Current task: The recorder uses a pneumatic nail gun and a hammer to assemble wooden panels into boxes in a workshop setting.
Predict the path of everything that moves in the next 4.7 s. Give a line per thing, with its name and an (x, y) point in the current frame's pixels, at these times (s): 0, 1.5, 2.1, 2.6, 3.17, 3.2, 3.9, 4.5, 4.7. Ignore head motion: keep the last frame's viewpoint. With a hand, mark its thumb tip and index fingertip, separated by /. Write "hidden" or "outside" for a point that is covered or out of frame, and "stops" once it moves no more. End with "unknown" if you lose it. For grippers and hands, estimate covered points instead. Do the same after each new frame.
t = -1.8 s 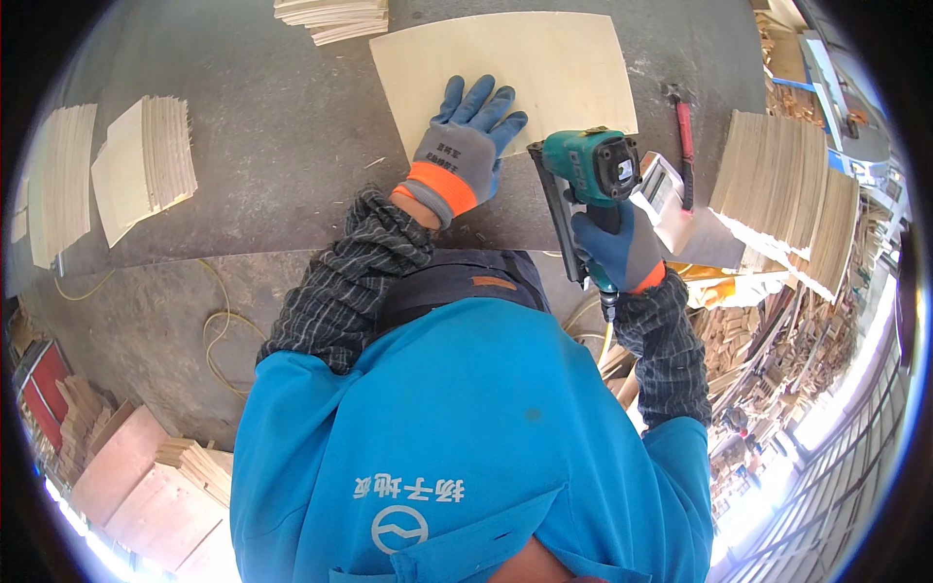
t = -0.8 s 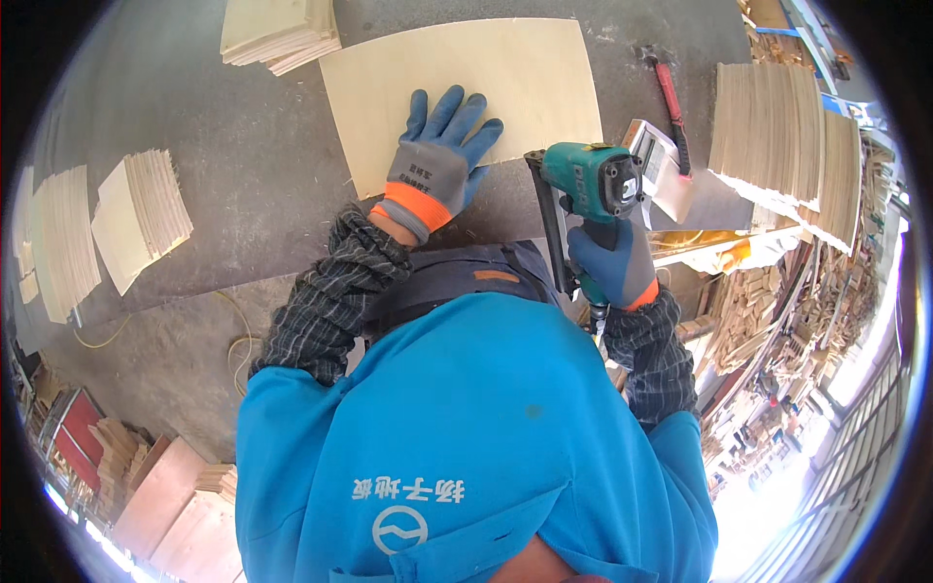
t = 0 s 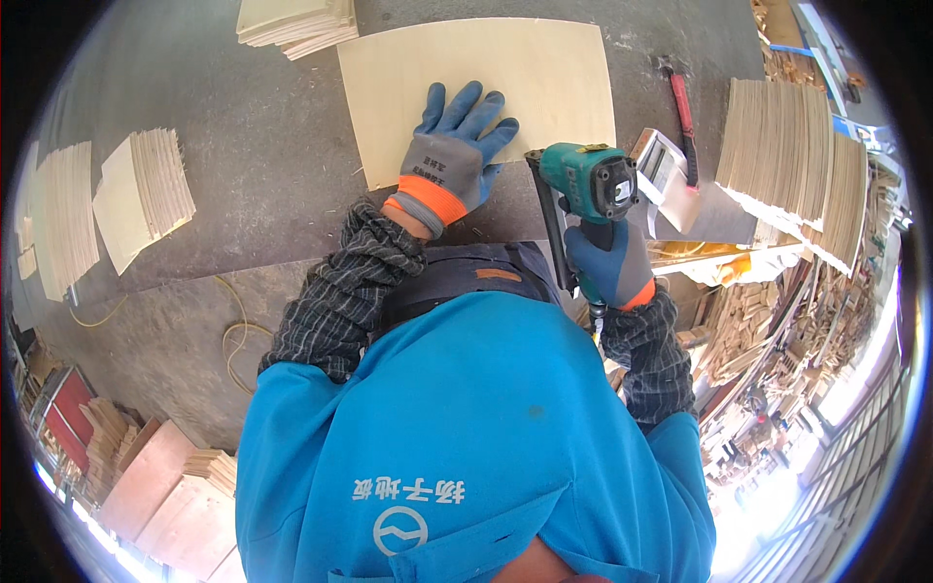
light plywood box: (478, 90) (478, 90) (478, 90) (478, 90) (491, 91) (489, 89) (469, 127) (545, 49) (551, 58)
teal pneumatic nail gun: (583, 201) (615, 201) (641, 201) (649, 202) (620, 247) (615, 245) (569, 206) (691, 166) (696, 208)
right hand: (572, 234)/(573, 228) (601, 227)/(596, 215) (631, 224)/(622, 205) (637, 228)/(629, 209) (611, 262)/(609, 250) (605, 263)/(604, 252) (563, 233)/(565, 216) (674, 184)/(670, 184) (677, 227)/(670, 233)

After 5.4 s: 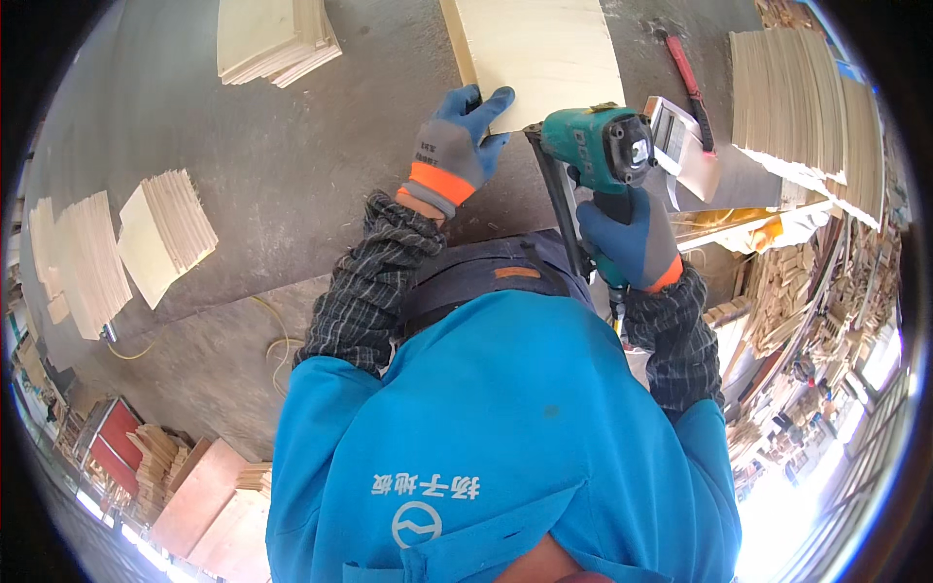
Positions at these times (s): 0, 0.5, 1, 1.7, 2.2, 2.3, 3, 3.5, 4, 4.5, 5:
teal pneumatic nail gun: (595, 171) (576, 161) (576, 162) (613, 166) (614, 164) (615, 164) (637, 161) (638, 162) (642, 163) (680, 166) (666, 162)
right hand: (588, 209)/(588, 203) (571, 198)/(572, 193) (567, 201)/(566, 190) (603, 193)/(595, 172) (603, 193)/(595, 172) (603, 193)/(595, 172) (627, 183)/(617, 172) (627, 186)/(622, 172) (631, 186)/(625, 174) (669, 189)/(662, 175) (658, 179)/(647, 173)

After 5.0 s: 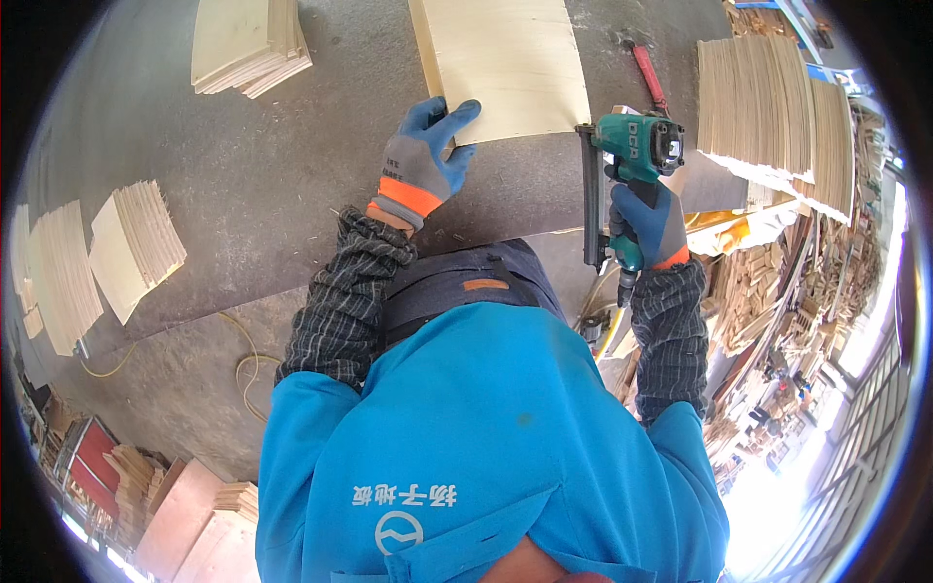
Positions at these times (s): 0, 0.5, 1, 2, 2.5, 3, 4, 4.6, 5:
light plywood box: (500, 63) (500, 63) (500, 63) (508, 71) (513, 84) (501, 73) stops
teal pneumatic nail gun: (630, 169) (641, 174) (617, 234) (600, 232) (646, 245) (676, 218) (626, 206) (520, 196) (524, 189)
left hand: (473, 144)/(478, 107) (469, 141)/(475, 109) outside (419, 137)/(360, 99) (529, 147)/(552, 114) (528, 124)/(556, 97) (492, 126)/(524, 82) (483, 128)/(530, 86) (472, 136)/(517, 88)
right hand: (622, 186)/(610, 180) (629, 190)/(618, 182) (604, 249)/(602, 245) (580, 249)/(582, 239) (619, 261)/(613, 253) (646, 237)/(640, 229) (599, 228)/(594, 221) (522, 221)/(531, 185) (564, 201)/(577, 168)

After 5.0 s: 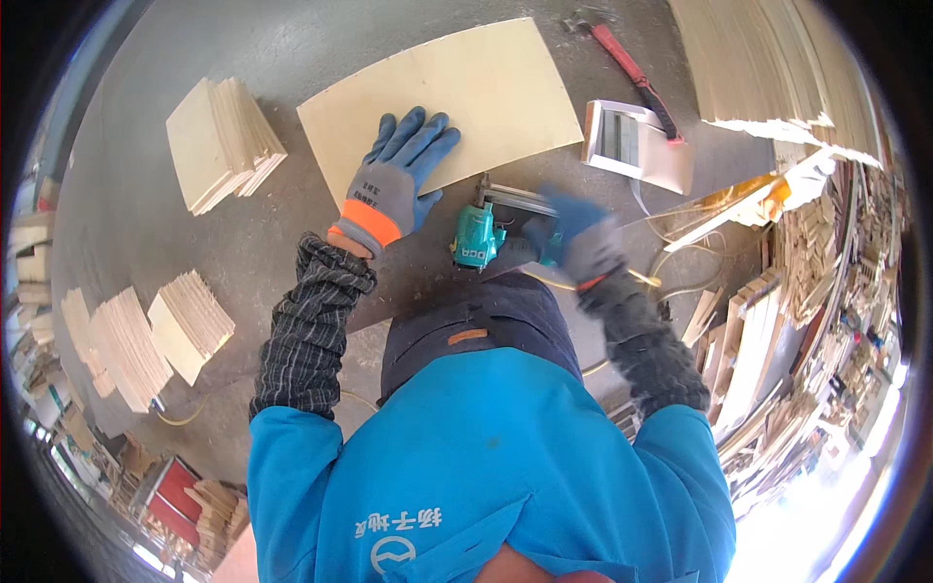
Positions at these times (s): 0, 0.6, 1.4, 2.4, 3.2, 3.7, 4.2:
red-handled claw hammer: (627, 66) (634, 49) (505, 260) (594, 179) (612, 81) stops
left hand: (435, 187)/(457, 131) (437, 185)/(461, 130) (420, 194)/(445, 136) (435, 185)/(445, 134) (434, 189)/(436, 136) (438, 177)/(449, 130) (440, 175)/(447, 130)
right hand: (553, 224)/(557, 187) (644, 77)/(654, 72) (547, 267)/(549, 241) (627, 201)/(636, 185) (638, 91)/(637, 69) (515, 254)/(515, 208) (532, 235)/(528, 216)

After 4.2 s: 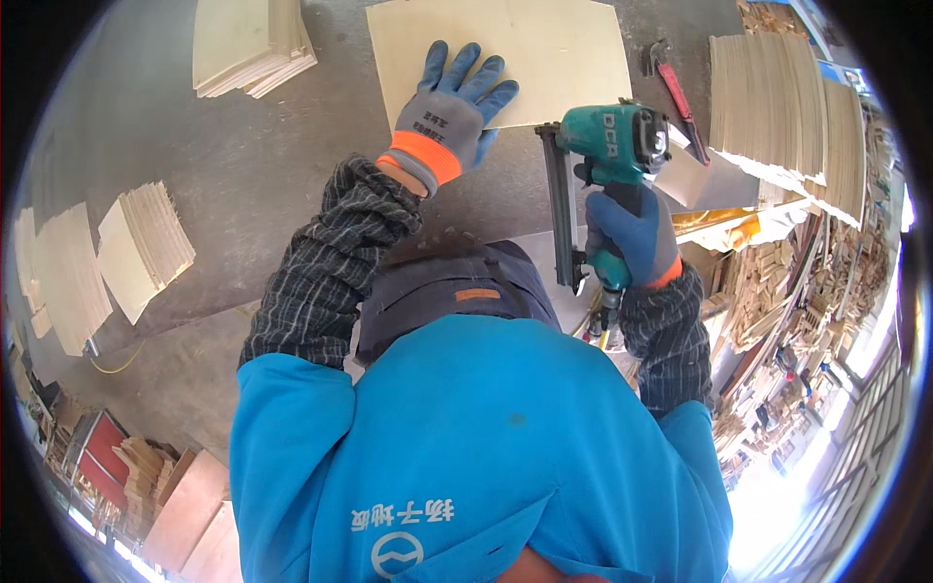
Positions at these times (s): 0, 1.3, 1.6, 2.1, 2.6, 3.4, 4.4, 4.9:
teal pneumatic nail gun: (605, 166) (579, 151) (612, 158) (617, 155) (641, 159) (650, 156) (687, 162) (689, 159)
right hand: (598, 199)/(586, 182) (581, 183)/(572, 168) (611, 181)/(600, 171) (612, 177)/(602, 163) (631, 182)/(622, 170) (640, 176)/(630, 168) (672, 175)/(666, 174) (674, 171)/(668, 165)

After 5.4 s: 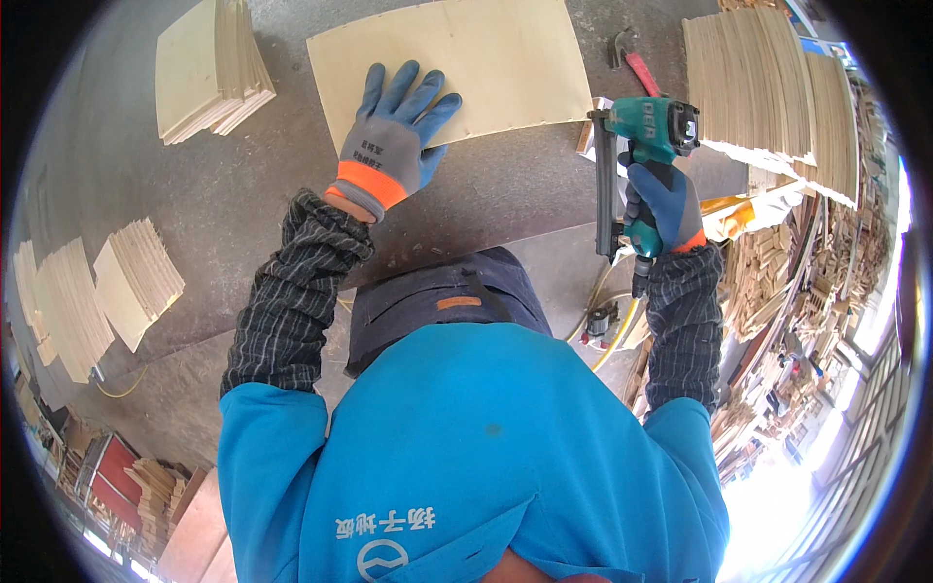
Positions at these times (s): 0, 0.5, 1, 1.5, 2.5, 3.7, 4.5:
light plywood box: (449, 69) (449, 69) (452, 73) (433, 106) (424, 104) stops
teal pneumatic nail gun: (641, 153) (672, 182) (577, 206) (552, 208) (495, 206) (463, 219) (451, 230)
left hand: (438, 142)/(459, 99) (432, 142)/(453, 100) (374, 46)/(356, 12) (352, 152)/(315, 104) (391, 203)/(375, 166) stops
right hand: (634, 168)/(628, 161) (668, 195)/(656, 195) (572, 229)/(568, 222) (546, 242)/(540, 222) (487, 241)/(485, 225) (457, 254)/(459, 246) (451, 269)/(444, 241)

